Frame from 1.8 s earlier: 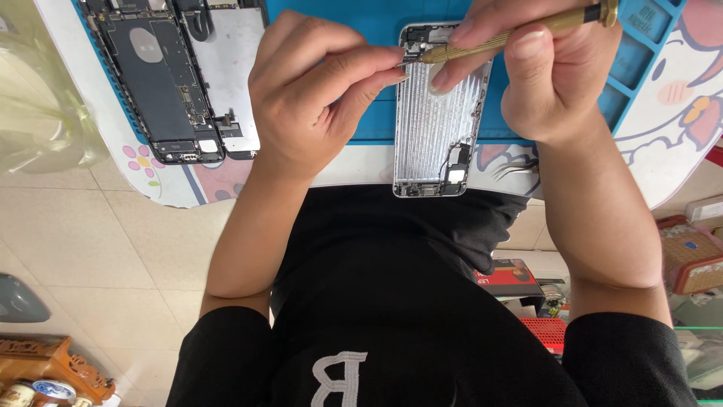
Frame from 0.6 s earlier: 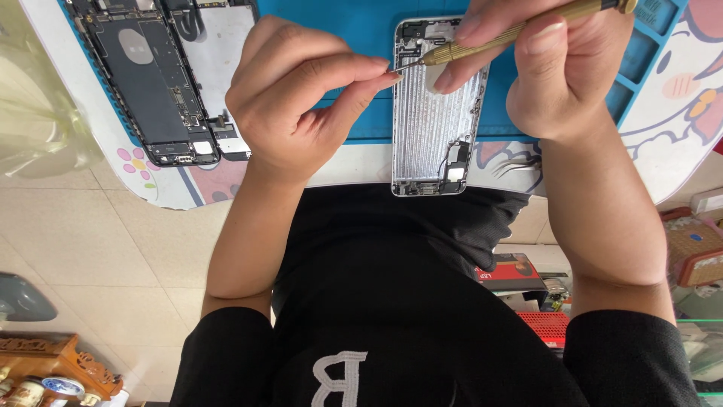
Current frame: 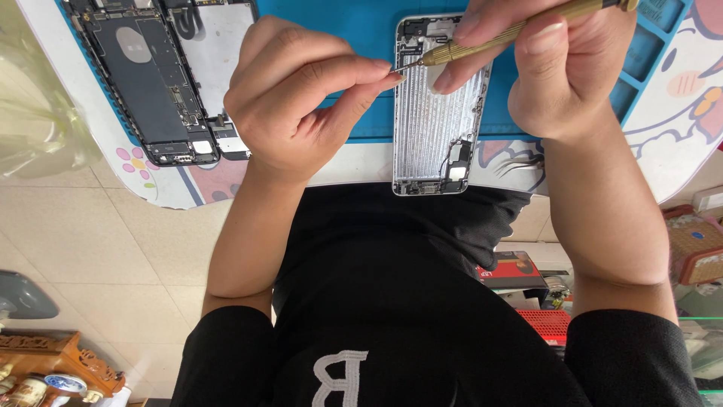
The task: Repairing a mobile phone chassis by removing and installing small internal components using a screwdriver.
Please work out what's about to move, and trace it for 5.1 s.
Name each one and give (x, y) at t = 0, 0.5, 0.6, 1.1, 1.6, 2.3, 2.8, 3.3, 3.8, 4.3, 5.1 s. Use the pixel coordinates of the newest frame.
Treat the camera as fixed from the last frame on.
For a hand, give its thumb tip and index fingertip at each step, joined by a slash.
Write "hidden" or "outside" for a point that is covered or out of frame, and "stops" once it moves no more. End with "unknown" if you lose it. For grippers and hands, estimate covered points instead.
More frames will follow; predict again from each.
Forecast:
brass precision screwdriver: (514, 33) (508, 29) (511, 27) (533, 5) (532, 36) (506, 63) (502, 59) (505, 57) (491, 57) (477, 54) (491, 52)
tiny screw: hidden (384, 73) (389, 68) (426, 40) hidden hidden hidden hidden hidden hidden hidden
left hand: (402, 77)/(374, 65) (400, 81)/(363, 53) (407, 84)/(357, 33) (385, 76)/(382, 59) (407, 119)/(376, 117) (386, 168)/(365, 162) (383, 169)/(364, 158) (385, 165)/(367, 153) (385, 168)/(370, 157) (384, 166)/(371, 152) (385, 165)/(373, 151)
right hand: (555, 34)/(483, 39) (547, 28)/(484, 34) (555, 26)/(489, 33) outside/(496, 10) (481, 34)/(477, 36) (445, 57)/(452, 50) (442, 51)/(449, 51) (455, 61)/(460, 53) (434, 64)/(449, 45) (420, 65)/(439, 42) (428, 58)/(457, 47)

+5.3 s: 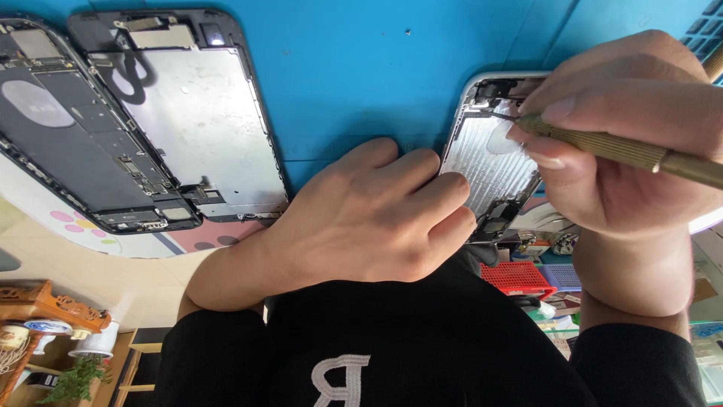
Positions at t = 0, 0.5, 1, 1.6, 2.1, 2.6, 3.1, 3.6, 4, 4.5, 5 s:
brass precision screwdriver: (621, 150) (610, 168) (600, 168) (627, 187) (670, 204) (661, 206) (660, 202) (665, 195) (685, 182) (633, 195) (643, 193)
tiny screw: hidden hidden hidden (477, 168) hidden hidden hidden (474, 193) hidden hidden hidden
left hand: (442, 238)/(423, 222) (442, 236)/(423, 220) (442, 236)/(425, 219) (480, 195)/(435, 164) (500, 199)/(479, 171) (491, 198)/(481, 177) (487, 202)/(478, 181) (501, 216)/(486, 158) (484, 179)/(475, 148) (470, 165)/(469, 124) (459, 226)/(458, 128)
right hand: (511, 129)/(553, 113) (495, 144)/(542, 122) (499, 141)/(537, 118) (566, 191)/(581, 159) (550, 210)/(581, 176) (554, 194)/(581, 165) (554, 191)/(576, 171) (555, 190)/(581, 170) (580, 138)/(611, 120) (517, 136)/(548, 133) (531, 144)/(557, 130)

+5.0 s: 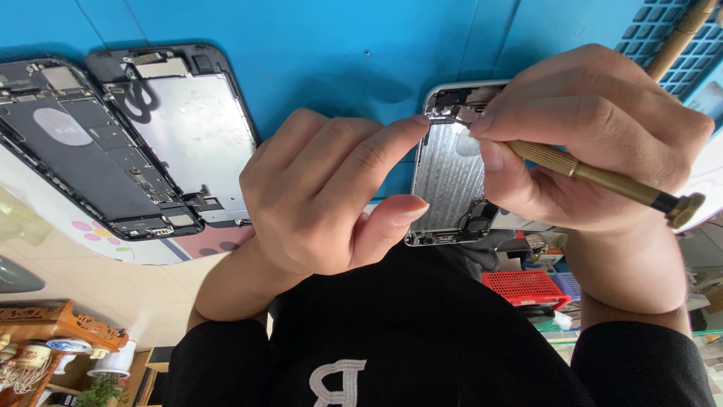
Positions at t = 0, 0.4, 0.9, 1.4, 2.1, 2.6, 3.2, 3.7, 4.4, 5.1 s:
brass precision screwdriver: (573, 167) (570, 162) (580, 156) (580, 151) (582, 151) (594, 137) (590, 131) (579, 138) (582, 150) (579, 151)
left hand: (413, 202)/(411, 119) (414, 200)/(404, 116) (419, 196)/(408, 114) (419, 186)/(407, 112) (421, 184)/(408, 111) (410, 197)/(407, 112) (400, 203)/(404, 109) (412, 199)/(404, 112) (384, 155)/(443, 93) (375, 154)/(434, 91)
right hand: (479, 132)/(497, 117) (474, 127)/(492, 112) (484, 124)/(501, 106) (501, 125)/(506, 109) (502, 128)/(510, 113) (511, 129)/(525, 107) (516, 117)/(523, 110) (495, 121)/(505, 112) (499, 141)/(508, 115) (510, 142)/(509, 133)

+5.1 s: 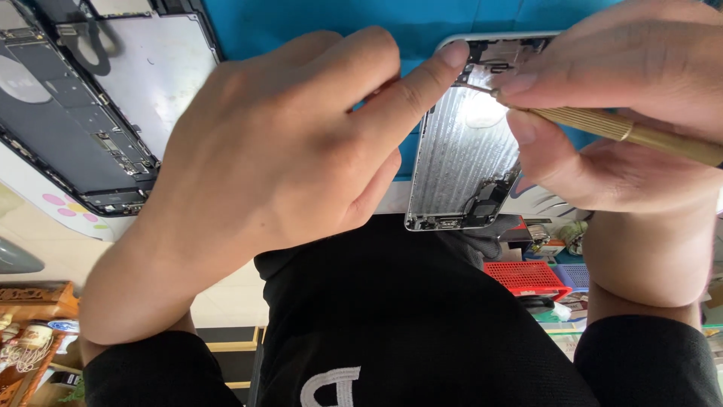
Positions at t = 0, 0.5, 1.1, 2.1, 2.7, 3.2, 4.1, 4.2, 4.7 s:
brass precision screwdriver: (610, 127) (612, 162) (607, 167) (611, 169) (623, 163) (623, 169) (608, 171) (610, 171) (615, 194)
left hand: (386, 127)/(456, 54) (383, 104)/(347, 85) (385, 107)/(368, 65) (371, 96)/(351, 63) (269, 77)/(256, 61) (378, 103)/(355, 72) (378, 124)/(413, 81) (375, 126)/(405, 81) (391, 115)/(364, 89)
right hand: (532, 118)/(533, 106) (534, 145)/(539, 118) (535, 141)/(546, 129) (536, 137)/(550, 124) (549, 138)/(573, 122) (540, 149)/(552, 140) (534, 154)/(534, 134) (528, 150)/(525, 138) (532, 144)/(519, 141)

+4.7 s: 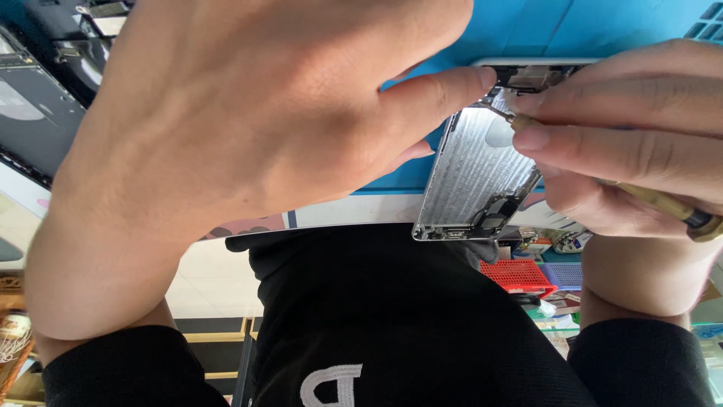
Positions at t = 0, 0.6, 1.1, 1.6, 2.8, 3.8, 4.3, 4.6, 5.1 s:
brass precision screwdriver: (627, 188) (641, 198) (645, 190) (628, 180) (635, 173) (639, 124) (639, 132) (638, 128) (634, 141)
left hand: (396, 107)/(368, 78) (402, 105)/(366, 80) (395, 103)/(370, 72) (393, 106)/(365, 70) (394, 110)/(370, 74) (363, 133)/(425, 77) (366, 125)/(434, 61) (359, 122)/(430, 65) (376, 127)/(430, 76)
right hand: (539, 137)/(528, 133) (525, 220)/(524, 165) (548, 143)/(542, 135) (543, 152)/(541, 138) (552, 138)/(560, 126) (588, 144)/(593, 108) (546, 114)/(557, 72) (552, 112)/(557, 85) (529, 121)/(532, 94)

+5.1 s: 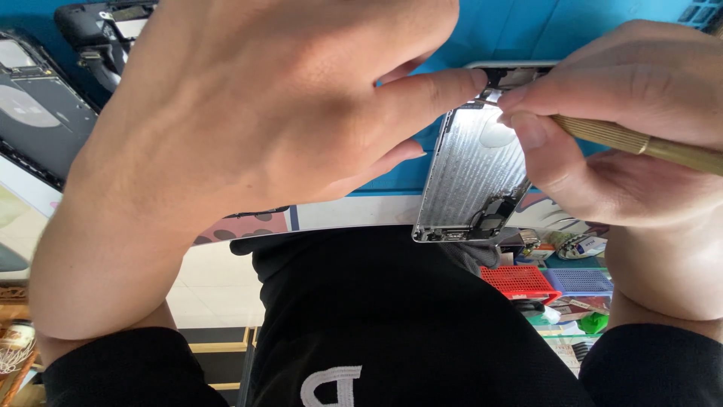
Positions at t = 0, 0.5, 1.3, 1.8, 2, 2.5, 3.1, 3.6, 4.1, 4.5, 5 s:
brass precision screwdriver: (619, 137) (621, 132) (620, 127) (620, 128) (625, 125) (617, 123) (602, 131) (600, 137) (603, 151) (598, 169) (625, 163)
left hand: (377, 128)/(427, 79) (370, 128)/(422, 80) (379, 121)/(419, 69) (380, 116)/(430, 68) (384, 117)/(423, 70) (373, 121)/(432, 71) (368, 113)/(420, 81) (383, 115)/(427, 82) (385, 97)/(426, 77) (388, 104)/(415, 77) (402, 154)/(408, 106)
right hand: (521, 121)/(523, 96) (529, 113)/(532, 98) (538, 113)/(540, 101) (531, 117)/(541, 101) (536, 119)/(540, 106) (525, 118)/(523, 94) (528, 115)/(527, 102) (521, 116)/(519, 105) (519, 123)/(526, 108) (498, 136)/(513, 109) (528, 154)/(521, 129)

